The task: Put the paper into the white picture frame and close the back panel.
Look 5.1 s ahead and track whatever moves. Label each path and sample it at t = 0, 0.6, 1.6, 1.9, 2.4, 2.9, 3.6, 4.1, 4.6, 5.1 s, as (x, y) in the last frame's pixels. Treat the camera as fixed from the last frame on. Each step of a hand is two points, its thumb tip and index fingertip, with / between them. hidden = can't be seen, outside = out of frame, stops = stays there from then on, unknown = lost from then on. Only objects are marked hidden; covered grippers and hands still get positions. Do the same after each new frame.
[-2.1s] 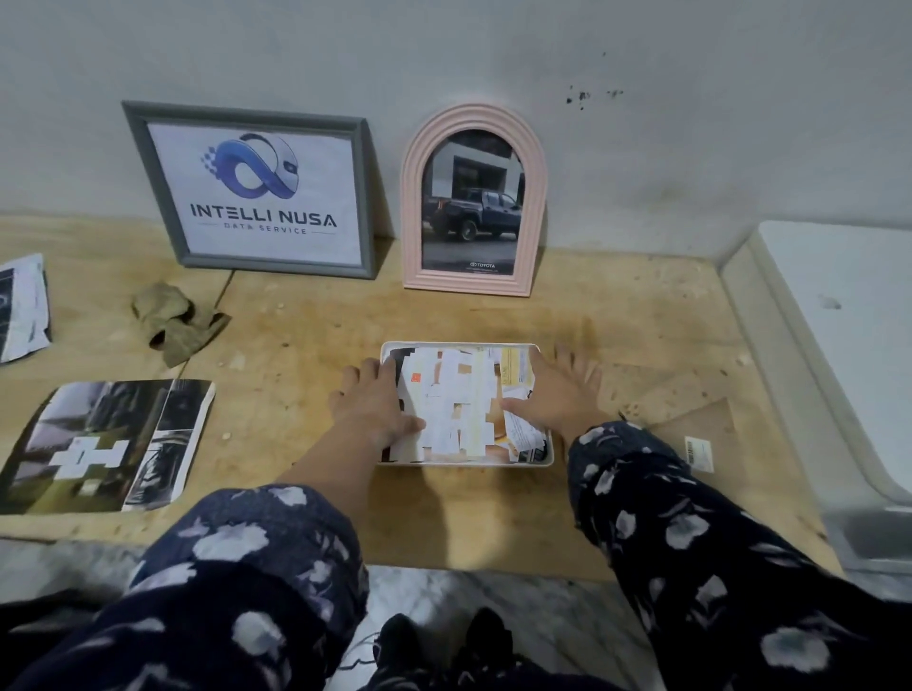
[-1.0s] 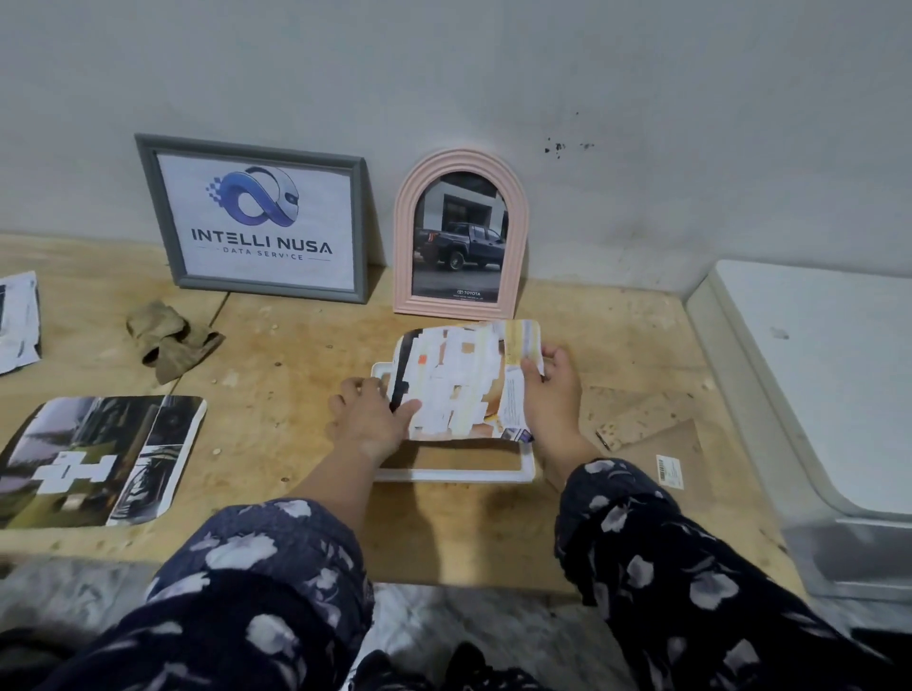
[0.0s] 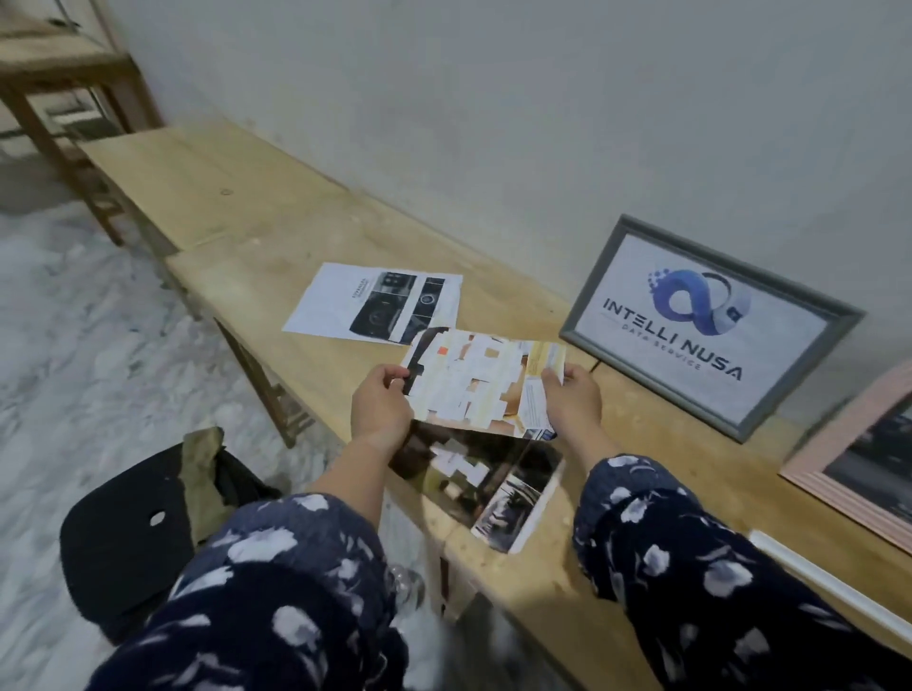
white patchwork paper: (482, 382) (413, 332) (406, 304) (406, 304) (406, 304) (406, 304) (406, 304) (406, 304) hidden hidden
dark car brochure page: (473, 477) (473, 477) (460, 457) (468, 459) (502, 432) (718, 550) outside outside outside outside
left hand: (389, 379)/(404, 374) (335, 308)/(345, 301) (437, 384)/(426, 368) (455, 425)/(438, 391) (475, 394)/(457, 370) (632, 464)/(636, 458) (796, 655)/(774, 584) (811, 649)/(787, 582) outside outside
right hand: (552, 367)/(547, 367) (448, 329)/(453, 316) (531, 418)/(540, 402) (524, 464)/(561, 446) (572, 439)/(592, 430) (815, 577)/(817, 546) outside outside outside outside

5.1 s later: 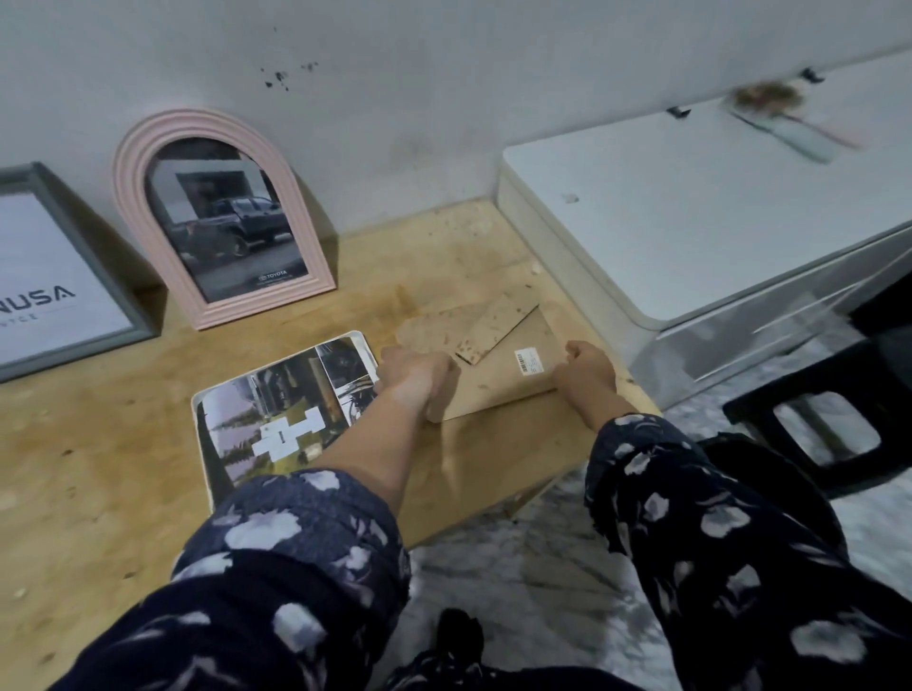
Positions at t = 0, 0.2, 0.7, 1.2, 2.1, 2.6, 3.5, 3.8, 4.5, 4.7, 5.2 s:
brown frame back panel: (482, 356) (471, 349) (325, 370) (301, 399) (300, 414) stops
left hand: (458, 363)/(408, 356) (414, 364)/(380, 346) (288, 417)/(216, 372) (265, 464)/(195, 427) (261, 476)/(215, 444) (269, 483)/(229, 408) (273, 474)/(244, 404) (271, 473)/(263, 373) (266, 471)/(266, 370) (266, 471)/(265, 371) (271, 465)/(254, 379)
right hand: (563, 372)/(571, 344) (556, 373)/(558, 345) (418, 400)/(414, 364) (394, 417)/(390, 379) (396, 415)/(387, 388) (393, 413)/(384, 394) (377, 424)/(359, 369) (378, 424)/(356, 370) (362, 405)/(296, 356) (353, 406)/(299, 363) (354, 396)/(298, 359)

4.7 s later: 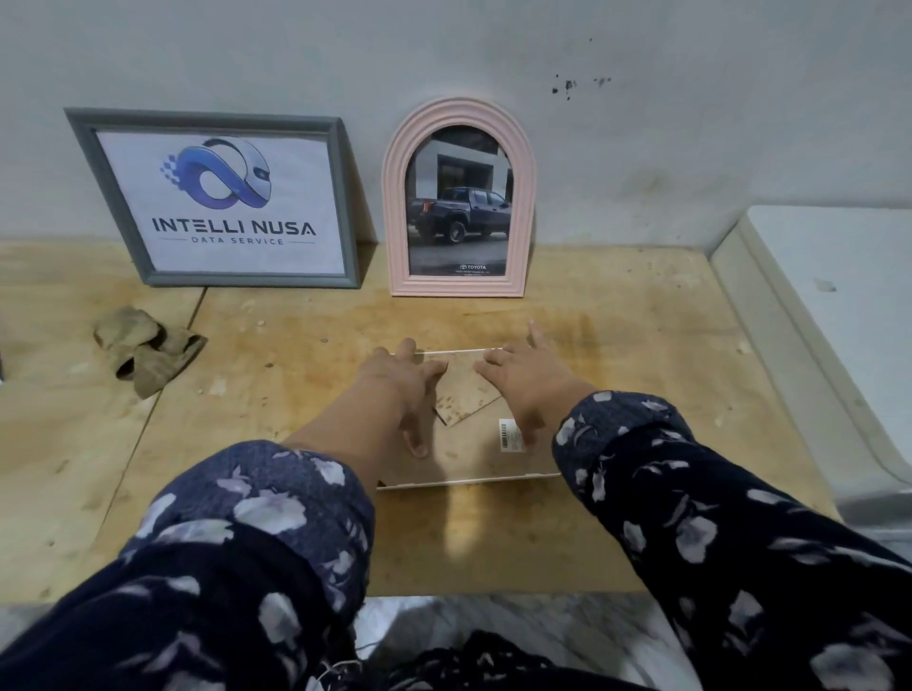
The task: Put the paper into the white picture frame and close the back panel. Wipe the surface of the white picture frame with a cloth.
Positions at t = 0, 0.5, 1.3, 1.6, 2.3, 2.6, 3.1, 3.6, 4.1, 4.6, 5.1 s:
white picture frame: (465, 415) (465, 415) (465, 415) (465, 415) (462, 408) (409, 378) (353, 385) (154, 433) (31, 446) (60, 423) (242, 391)
dark car brochure page: hidden hidden hidden hidden hidden hidden (344, 388) (145, 432) (27, 445) (57, 422) (241, 389)
crumpled khaki cloth: (147, 349) (147, 349) (147, 349) (147, 349) (147, 349) (147, 349) (147, 349) (147, 349) (146, 348) (197, 342) (326, 335)
left hand: (423, 453)/(443, 356) (426, 448)/(431, 360) (397, 436)/(399, 404) (374, 445)/(382, 417) (331, 422)/(328, 415) (285, 385)/(328, 412) (268, 404)/(313, 406) (18, 469)/(81, 464) outside outside (146, 386)/(188, 391)
right hand: (517, 424)/(477, 360) (521, 414)/(478, 356) (459, 487)/(458, 482) (438, 490)/(444, 479) (424, 461)/(420, 451) (359, 367)/(370, 375) (387, 314)/(368, 325) (218, 370)/(209, 359) (124, 322)/(115, 318) (146, 328)/(158, 311) (295, 310)/(293, 308)

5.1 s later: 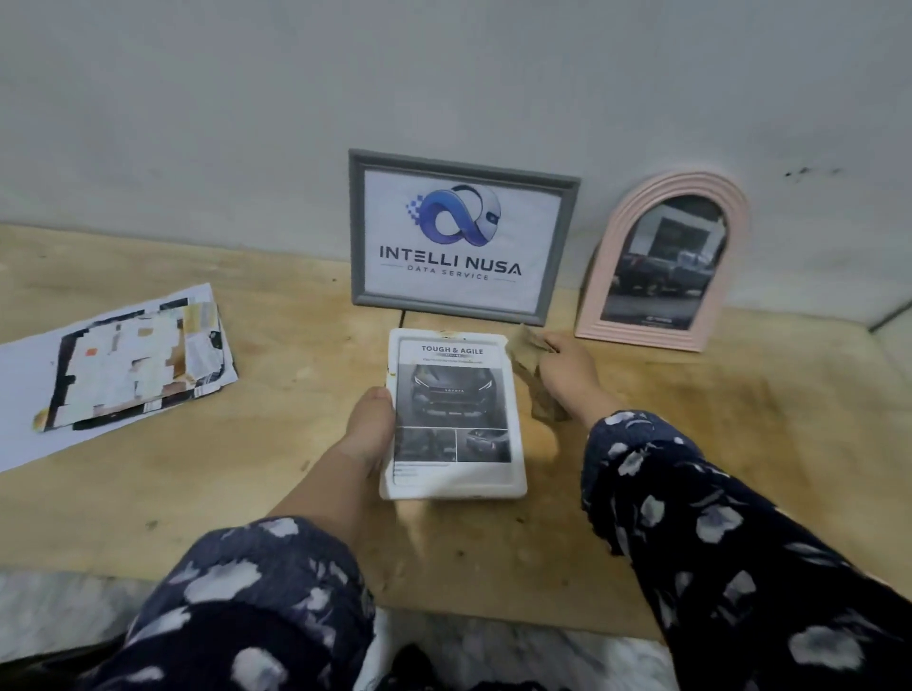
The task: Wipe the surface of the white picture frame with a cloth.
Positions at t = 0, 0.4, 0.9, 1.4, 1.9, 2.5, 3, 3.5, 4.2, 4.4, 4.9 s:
white picture frame: (453, 413) (459, 419) (459, 420) (459, 420) (459, 420) (454, 426) (450, 427) (449, 428) (463, 427) stops
dark car brochure page: (453, 412) (458, 416) (458, 418) (458, 418) (458, 418) (454, 424) (450, 425) (449, 426) (463, 426) stops
crumpled khaki cloth: (534, 370) (528, 371) (497, 369) (510, 449) (508, 469) (512, 481) (491, 484) (451, 480) (489, 486) (549, 471) (529, 371)
left hand: (382, 399)/(406, 407) (441, 399)/(383, 396) (482, 494)/(389, 420) (478, 494)/(388, 425) (484, 500)/(392, 429) (392, 430)/(386, 440) (393, 433)/(395, 444) (392, 430)/(396, 444) (412, 461)/(390, 434) (451, 498)/(379, 440) (485, 496)/(393, 443)
right hand: (540, 347)/(525, 343) (527, 347)/(526, 346) (523, 379)/(512, 374) (535, 465)/(512, 448) (520, 488)/(510, 462) (513, 526)/(503, 493) (481, 530)/(475, 494) (436, 536)/(427, 502) (494, 480)/(474, 452) (558, 450)/(540, 414) (543, 381)/(529, 356)

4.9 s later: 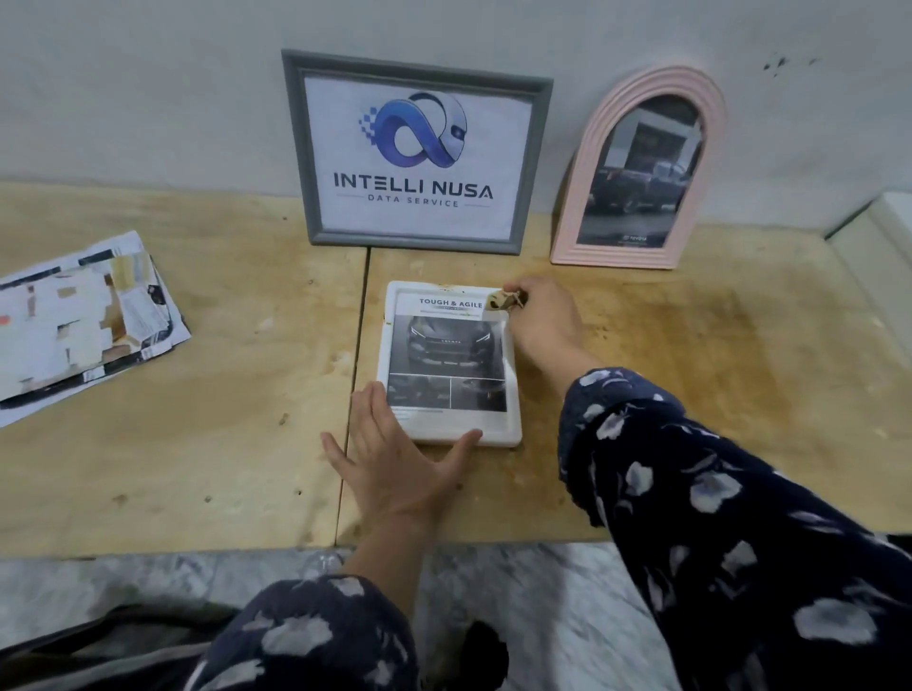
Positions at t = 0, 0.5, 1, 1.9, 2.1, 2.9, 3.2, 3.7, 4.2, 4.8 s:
crumpled khaki cloth: (504, 301) (470, 333) (479, 416) (435, 392) (434, 406) (406, 305) (404, 358) (436, 381) (378, 309) (384, 403)
left hand: (476, 426)/(373, 385) (476, 425)/(380, 387) (475, 428)/(371, 381) (474, 424)/(372, 376) (467, 425)/(373, 375) (415, 422)/(373, 387) (415, 424)/(373, 387) (420, 424)/(369, 390) (418, 421)/(368, 389) (415, 423)/(347, 379)
right hand: (523, 306)/(506, 281) (501, 334)/(468, 318) (479, 420)/(465, 421) (454, 388)/(435, 390) (465, 398)/(440, 398) (431, 309)/(415, 299) (424, 358)/(395, 349) (428, 351)/(398, 341) (404, 303)/(382, 307) (401, 390)/(356, 396)

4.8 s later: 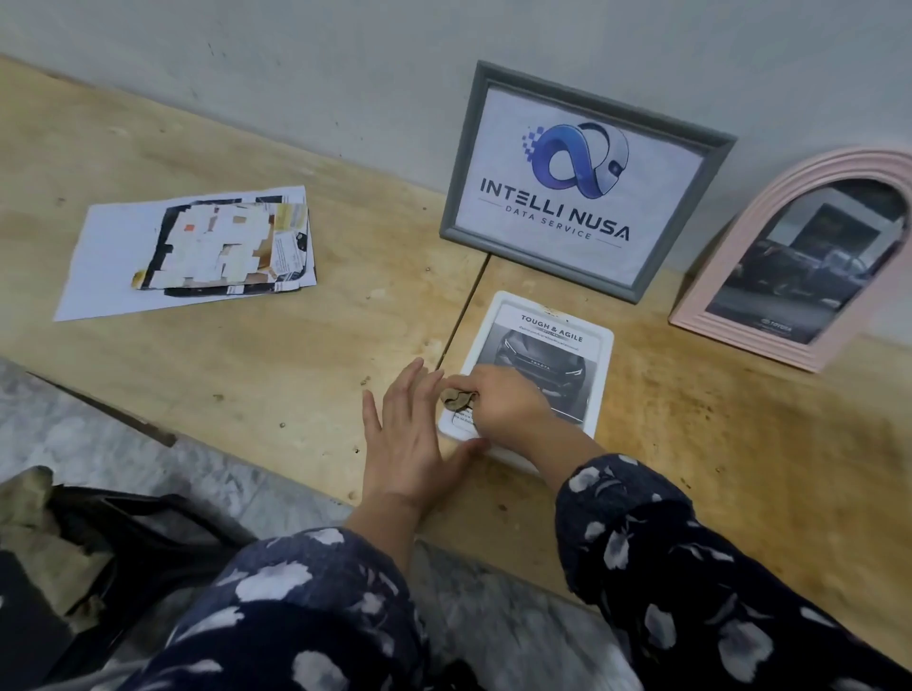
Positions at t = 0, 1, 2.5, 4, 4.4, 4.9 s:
crumpled khaki cloth: (457, 400) (466, 390) (514, 299) hidden hidden (613, 330)
left hand: (482, 430)/(433, 366) (485, 434)/(434, 374) (490, 317)/(481, 319) (488, 318)/(482, 318) (489, 316)/(481, 317) (492, 310)/(492, 302)
right hand: (478, 394)/(435, 385) (480, 387)/(459, 368) (522, 293)/(509, 295) (561, 329)/(557, 328) (615, 335)/(602, 331) (606, 332)/(607, 326)

